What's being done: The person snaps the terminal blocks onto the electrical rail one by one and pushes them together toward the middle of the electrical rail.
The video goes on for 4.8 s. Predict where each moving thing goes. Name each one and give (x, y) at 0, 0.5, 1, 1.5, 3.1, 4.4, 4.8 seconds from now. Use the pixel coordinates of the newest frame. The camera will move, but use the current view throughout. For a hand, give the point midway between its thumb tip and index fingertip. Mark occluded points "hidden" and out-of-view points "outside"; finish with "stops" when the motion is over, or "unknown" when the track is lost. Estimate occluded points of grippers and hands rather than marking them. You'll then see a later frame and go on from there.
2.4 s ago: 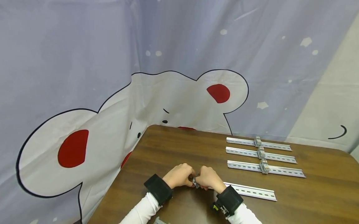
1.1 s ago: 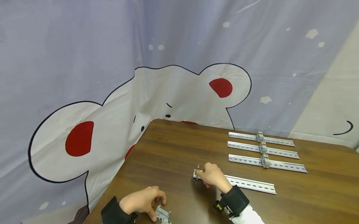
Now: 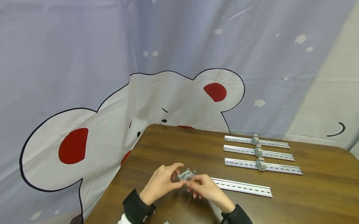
grey terminal block: (186, 175) (201, 169) (209, 179) (204, 178) stops
grey terminal block: (166, 223) hidden hidden hidden (172, 215) (250, 179) (250, 183)
left hand: (183, 173) (198, 170) (188, 177) stops
right hand: (185, 184) (199, 173) (207, 180) (202, 180) (174, 212) (244, 173) (249, 182)

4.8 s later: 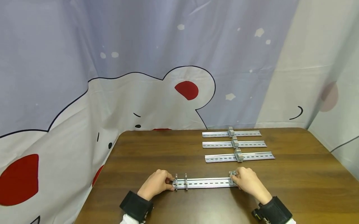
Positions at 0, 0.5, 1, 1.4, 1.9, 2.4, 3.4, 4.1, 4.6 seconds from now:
grey terminal block: (233, 178) (234, 179) (234, 179) (234, 180) (234, 180) (232, 180) (217, 181) (214, 181) (214, 181)
right hand: (231, 176) (234, 176) (234, 177) (233, 176) (233, 178) (231, 179) (216, 180) (184, 178) (187, 180)

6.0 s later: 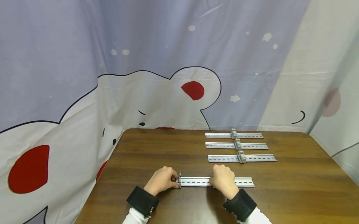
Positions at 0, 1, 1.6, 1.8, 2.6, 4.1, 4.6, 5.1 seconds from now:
grey terminal block: (180, 180) (178, 178) (180, 180) (184, 180) (190, 179) (197, 179) (199, 180) (201, 179)
right hand: (211, 178) (178, 178) (180, 178) (182, 178) (188, 178) (195, 178) (197, 178) (200, 178)

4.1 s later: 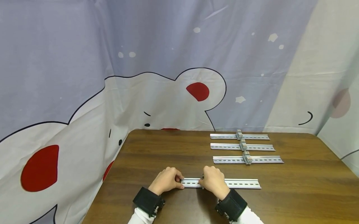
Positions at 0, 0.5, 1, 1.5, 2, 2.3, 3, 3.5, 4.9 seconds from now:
grey terminal block: (203, 180) (204, 181) (207, 180) (209, 181) (211, 181) (211, 180) (215, 181) (217, 180) (217, 178)
left hand: (182, 181) (182, 181) (183, 181) (183, 181) (182, 181) (183, 181) (183, 181) (182, 182) (159, 169)
right hand: (201, 179) (202, 179) (205, 179) (207, 179) (209, 179) (210, 179) (213, 179) (214, 176) (216, 182)

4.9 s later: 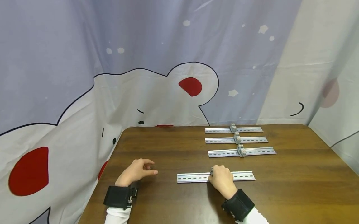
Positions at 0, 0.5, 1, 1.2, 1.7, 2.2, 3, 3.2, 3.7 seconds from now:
slotted metal DIN rail: (216, 177) (220, 176) (223, 175) (224, 176) (228, 174) (234, 173) (244, 171) (245, 170) hidden
grey terminal block: (212, 172) (216, 171) (219, 170) (220, 171) (224, 170) (231, 169) (241, 166) (242, 165) hidden
right hand: (211, 176) (214, 176) (217, 175) (219, 174) (223, 173) (229, 172) (239, 169) (240, 169) unknown

